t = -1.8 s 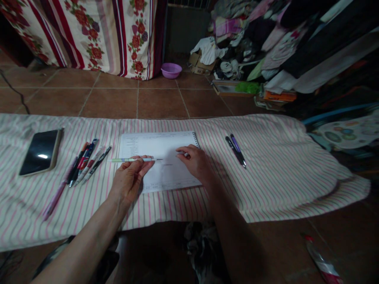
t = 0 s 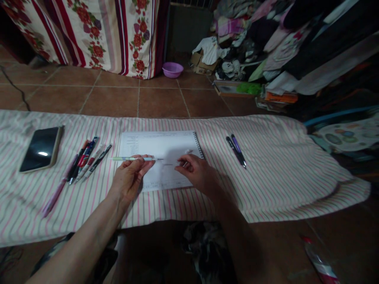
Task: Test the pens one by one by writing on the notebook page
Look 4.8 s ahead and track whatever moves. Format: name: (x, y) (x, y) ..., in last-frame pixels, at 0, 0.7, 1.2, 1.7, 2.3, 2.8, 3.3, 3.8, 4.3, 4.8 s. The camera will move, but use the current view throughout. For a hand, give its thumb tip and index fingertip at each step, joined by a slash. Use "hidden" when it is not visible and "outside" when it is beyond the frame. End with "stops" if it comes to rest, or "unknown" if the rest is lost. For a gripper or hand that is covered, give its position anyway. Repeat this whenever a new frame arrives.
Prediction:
light green pen: (134, 159) (134, 158) (134, 158) (132, 158) (126, 159) (124, 159) (123, 160) (124, 160) (126, 160) (131, 160)
pale blue pen grip sleeve: (149, 159) (150, 159) (150, 159) (147, 158) (142, 159) (141, 159) (139, 159) (141, 160) (142, 161) (147, 163)
left hand: (142, 159)/(141, 160) (143, 160)/(142, 160) (143, 160)/(142, 159) (140, 159)/(139, 159) (136, 160)/(134, 160) (135, 160)/(133, 160) (135, 160)/(132, 160) (135, 160)/(133, 160) (138, 161)/(135, 161) (143, 162)/(139, 162)
right hand: (177, 167)/(178, 163) (164, 162)/(162, 159) (165, 161)/(162, 161) (169, 159)/(166, 159) (173, 158)/(170, 158) (178, 156)/(175, 156) (177, 155)/(173, 155) (172, 157)/(169, 156) (159, 165)/(154, 161) (152, 167)/(149, 163)

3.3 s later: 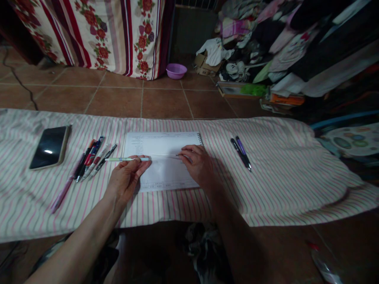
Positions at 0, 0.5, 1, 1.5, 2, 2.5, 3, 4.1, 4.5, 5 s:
light green pen: (129, 159) (130, 160) (131, 159) (136, 160) stops
pale blue pen grip sleeve: (144, 159) (146, 160) (147, 161) (152, 163) (154, 164) (153, 164) (153, 164) (154, 163) (152, 163) (151, 162)
left hand: (140, 160)/(138, 160) (140, 160)/(138, 160) (143, 161)/(140, 161) (148, 162)/(145, 162) (153, 163)/(148, 159) (152, 161)/(146, 160) (150, 162)/(146, 161) (147, 162)/(145, 162) (145, 162)/(144, 162) (145, 162)/(142, 164)
right hand: (181, 156)/(178, 156) (176, 158)/(174, 157) (164, 166)/(159, 162) (156, 167)/(154, 163) (157, 166)/(155, 163) (157, 167)/(156, 163) (154, 168)/(157, 165) (157, 166)/(159, 164) stops

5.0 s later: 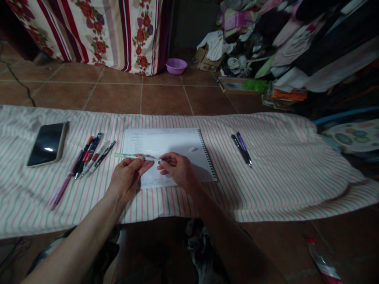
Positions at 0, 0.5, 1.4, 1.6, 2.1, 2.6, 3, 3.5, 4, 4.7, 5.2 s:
light green pen: (135, 156) (133, 156) (132, 156) (132, 156) (132, 156) (133, 156) (133, 157) (133, 156) (131, 157) stops
pale blue pen grip sleeve: (150, 159) (147, 158) (142, 157) (140, 158) (141, 159) (145, 160) (146, 160) (145, 160) (145, 161) (143, 167) (143, 168)
left hand: (144, 158)/(140, 161) (141, 158)/(141, 158) (135, 158)/(137, 157) (135, 157)/(137, 157) (135, 158)/(139, 157) (139, 159)/(140, 158) (139, 159)/(139, 160) (139, 159)/(139, 159) (138, 159)/(139, 159) (141, 163)/(137, 161) (142, 165)/(139, 162)
right hand: (159, 161)/(160, 160) (161, 161)/(161, 160) (162, 159)/(162, 159) (162, 159)/(161, 159) (162, 159)/(161, 160) (161, 162)/(159, 161) (164, 163)/(161, 162) (165, 164)/(162, 161) (156, 166)/(153, 164) (147, 171)/(145, 168) (146, 170)/(146, 167)

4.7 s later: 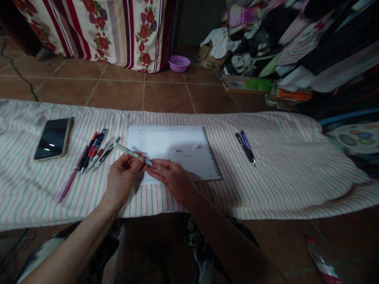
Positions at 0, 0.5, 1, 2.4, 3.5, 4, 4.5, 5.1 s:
left hand: (146, 159)/(142, 157) (148, 161)/(145, 158) (145, 158)/(142, 156) (139, 158)/(130, 158) (138, 158)/(127, 154) (143, 160)/(136, 150) (141, 163)/(143, 159) (137, 166)/(143, 159)

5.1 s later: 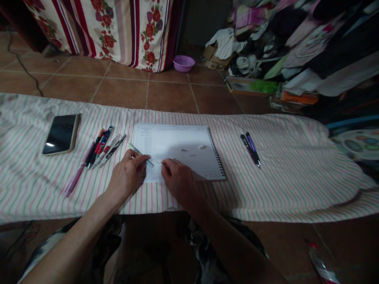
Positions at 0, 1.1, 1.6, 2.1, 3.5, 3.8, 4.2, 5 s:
left hand: (143, 164)/(149, 157) (142, 161)/(146, 157) (140, 158)/(140, 158) (137, 162)/(145, 158) (147, 161)/(151, 159) (148, 162)/(153, 160) (149, 163)/(155, 160) (152, 166)/(157, 163)
right hand: (164, 167)/(161, 167) (182, 159)/(175, 153) (168, 163)/(168, 164) (164, 165)/(163, 165) (170, 164)/(171, 164) (168, 165)/(168, 165) (166, 166)/(166, 166) (163, 167)/(159, 164)

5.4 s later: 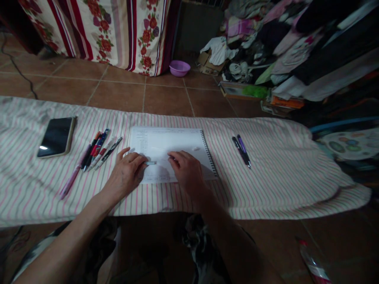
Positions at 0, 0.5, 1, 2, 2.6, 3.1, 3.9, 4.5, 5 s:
right hand: (170, 159)/(166, 155) (168, 161)/(166, 158) (167, 161)/(166, 161) (161, 165)/(159, 164) stops

